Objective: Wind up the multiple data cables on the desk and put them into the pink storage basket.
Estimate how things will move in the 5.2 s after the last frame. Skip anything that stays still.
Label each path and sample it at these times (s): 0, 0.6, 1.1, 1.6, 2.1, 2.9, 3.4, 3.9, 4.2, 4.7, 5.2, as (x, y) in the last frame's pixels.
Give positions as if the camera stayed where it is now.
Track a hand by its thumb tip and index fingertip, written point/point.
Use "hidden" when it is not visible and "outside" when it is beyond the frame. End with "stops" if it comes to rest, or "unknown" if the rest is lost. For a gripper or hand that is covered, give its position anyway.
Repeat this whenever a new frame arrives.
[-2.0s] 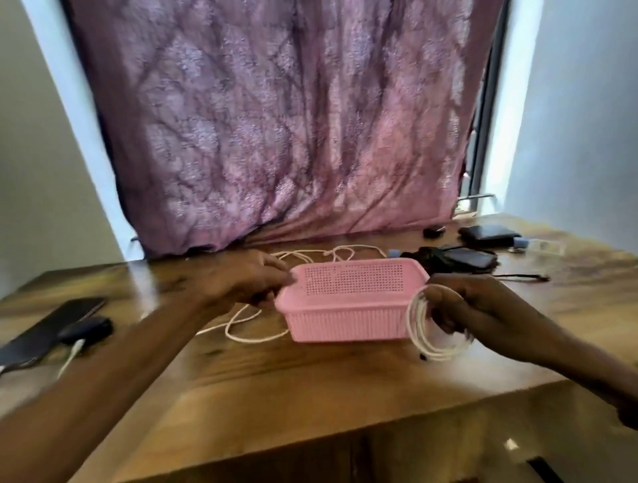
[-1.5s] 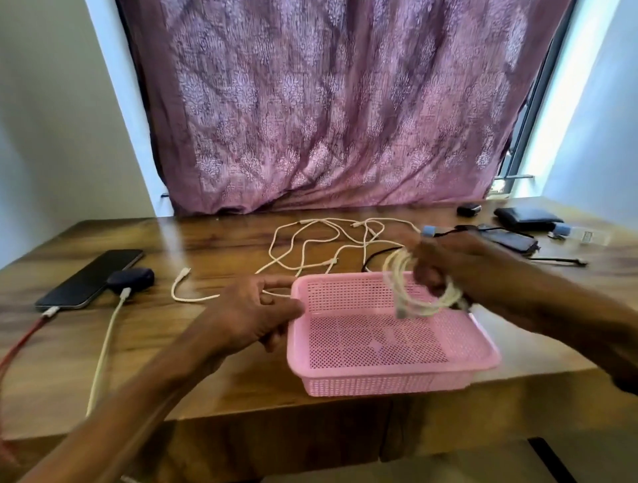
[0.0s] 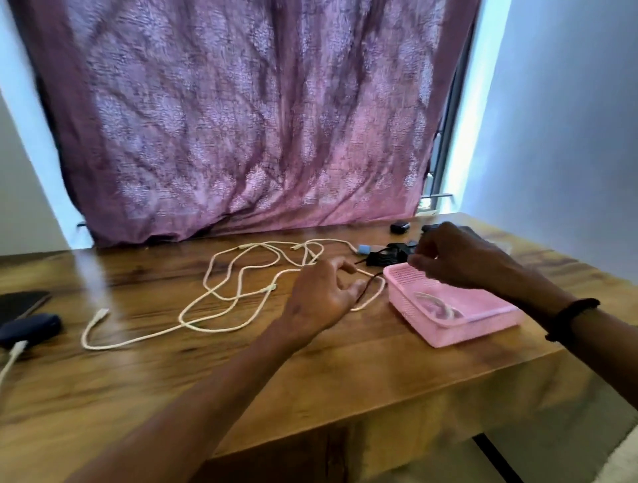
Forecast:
white data cable: (204, 304) (204, 304) (211, 281) (221, 234) (213, 241) (196, 242) (219, 241) (214, 242) (224, 247) (202, 236) (243, 227)
white data cable: (261, 264) (259, 257) (282, 252) (278, 227) stops
left hand: (365, 280)/(356, 267) (183, 283)/(186, 288) (205, 315)/(193, 316) (218, 216)/(223, 202) (194, 247)/(195, 237) (237, 271)/(243, 267) (222, 251)/(229, 247) (232, 261)/(240, 250) (243, 258)/(241, 267) (215, 248)/(219, 241) (240, 245)/(239, 249)
right hand: (410, 258)/(424, 269) (261, 272)/(268, 274) (295, 249)/(308, 250) (202, 242)/(203, 270) (201, 245)/(207, 270) (227, 217)/(223, 237) (237, 254)/(227, 251) (239, 214)/(227, 230) (256, 216)/(254, 227) (207, 210)/(212, 230) (241, 228)/(253, 246)

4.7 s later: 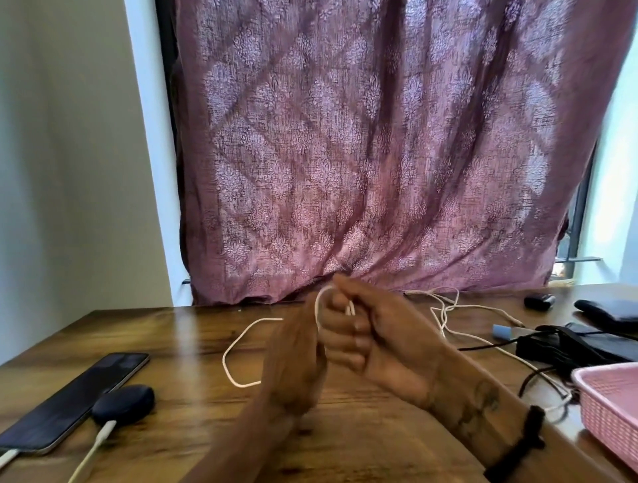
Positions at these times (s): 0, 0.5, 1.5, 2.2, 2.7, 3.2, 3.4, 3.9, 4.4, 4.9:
white data cable: (321, 309) (365, 299) (336, 331) (365, 338) (380, 320) (374, 324) (371, 324) (547, 276) outside outside
left hand: (327, 322)/(331, 314) (359, 322)/(356, 326) (350, 325)/(336, 313) (354, 320)/(340, 317) (354, 322)/(371, 337) (361, 319)/(370, 337) (357, 320)/(363, 338) (519, 275)/(527, 293) outside outside
right hand: (332, 278)/(340, 304) (358, 298)/(373, 323) (338, 290)/(362, 358) (354, 291)/(356, 362) (380, 269)/(406, 318) (381, 270)/(391, 321) (382, 271)/(388, 322) (573, 268)/(600, 273) outside outside

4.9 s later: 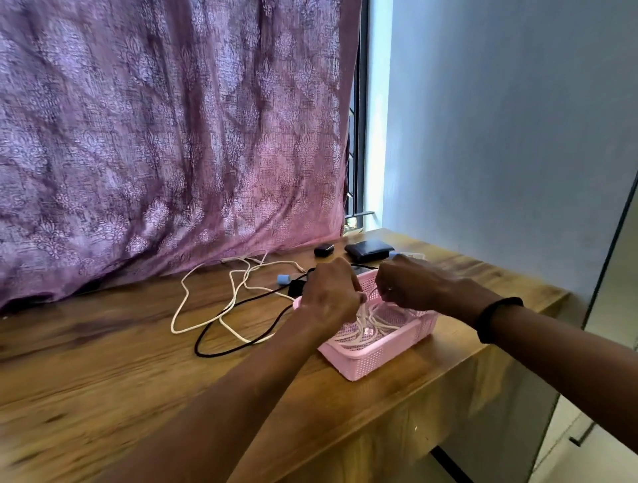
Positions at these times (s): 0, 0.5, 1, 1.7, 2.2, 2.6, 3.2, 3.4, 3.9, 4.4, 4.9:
white data cable: (202, 294) (202, 294) (165, 294) (116, 306) outside (61, 288) outside (13, 316) (23, 306) (51, 314) (95, 266)
left hand: (368, 297)/(359, 293) (285, 271)/(280, 277) (174, 310)/(173, 315) (33, 302)/(20, 336) (131, 283)/(136, 299) (38, 257)/(47, 268) (123, 300)/(128, 310) (125, 283)/(115, 303) (126, 305)/(127, 300) (83, 269)/(90, 292) (149, 295)/(148, 303)
right hand: (383, 292)/(382, 294) (358, 272)/(361, 282) (204, 303)/(202, 304) (213, 264)/(210, 264) (132, 297)/(133, 302) (142, 277)/(143, 293) (126, 240)/(97, 256) (155, 250)/(140, 273) (109, 244)/(95, 255) (105, 256)/(112, 317) (131, 224)/(125, 254)

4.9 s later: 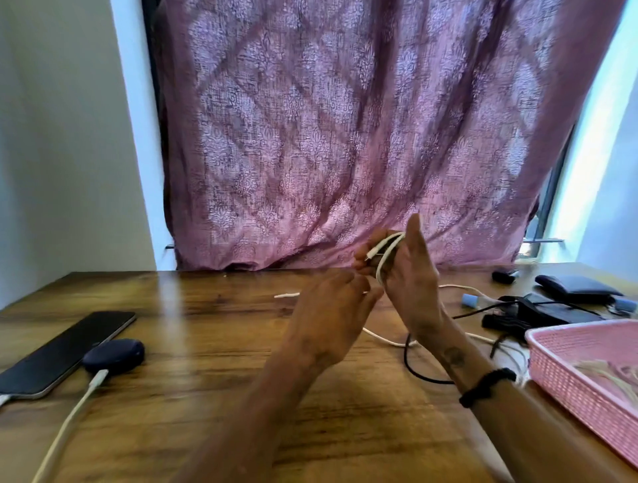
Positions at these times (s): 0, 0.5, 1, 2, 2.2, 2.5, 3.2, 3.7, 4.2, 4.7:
white data cable: (385, 251) (350, 277) (378, 255) (362, 287) (360, 287) (375, 269) (567, 282) outside outside outside
left hand: (378, 287)/(366, 294) (354, 266)/(340, 263) (354, 272)/(356, 271) (356, 257)/(349, 264) (344, 257)/(362, 274) (368, 282)/(372, 292) (551, 271)/(514, 290) outside/(613, 350) (598, 311)/(557, 338) (442, 310)/(423, 327)
right hand: (409, 214)/(368, 243) (348, 263)/(353, 296) (379, 228)/(374, 236) (358, 244)/(389, 297) (358, 244)/(391, 291) (385, 239)/(406, 286) (572, 275)/(578, 284) outside outside outside

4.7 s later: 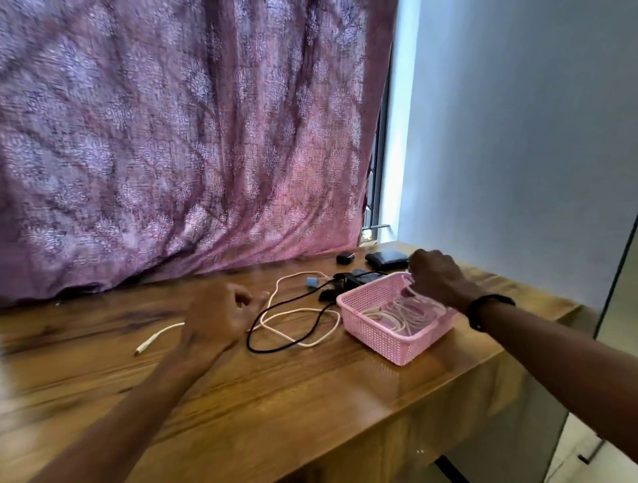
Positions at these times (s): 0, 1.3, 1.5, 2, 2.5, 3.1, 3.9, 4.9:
white data cable: (421, 302) (440, 308) stops
white data cable: (279, 317) (279, 317) (218, 329) (189, 299) (182, 296) (187, 292) (201, 257) (206, 261)
black cable with adapter: (314, 302) (314, 302) (314, 302) (314, 302) (314, 302) (276, 297) (256, 304) (268, 332)
left hand: (270, 292)/(258, 310) (246, 301)/(247, 298) (183, 329)/(183, 327) (152, 298)/(157, 306) (170, 279)/(190, 298) (156, 256)/(142, 283) (174, 271)/(162, 275) (162, 266)/(155, 271)
right hand: (404, 289)/(414, 274) (332, 289)/(335, 291) (235, 320)/(235, 318) (202, 289)/(220, 315) (156, 279)/(171, 303) (188, 274)/(197, 301) (184, 256)/(192, 278) (191, 261)/(200, 290)

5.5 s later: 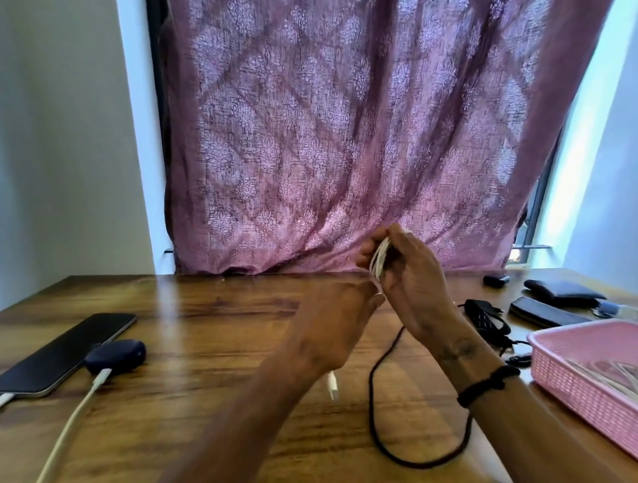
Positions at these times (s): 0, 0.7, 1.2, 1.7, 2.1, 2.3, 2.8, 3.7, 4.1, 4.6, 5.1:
white data cable: (380, 261) (360, 278) (383, 295) outside outside outside outside stops
left hand: (383, 293)/(378, 295) (343, 276)/(354, 263) (370, 284)/(382, 290) (625, 288)/(588, 303) (591, 354)/(551, 333) (584, 353)/(555, 324) outside outside outside (533, 365)/(499, 360) (442, 345)/(434, 342)
right hand: (389, 227)/(371, 240) (355, 248)/(389, 295) (386, 247)/(382, 286) (606, 269)/(593, 275) (569, 352)/(572, 355) (574, 338)/(580, 349) outside outside outside outside outside

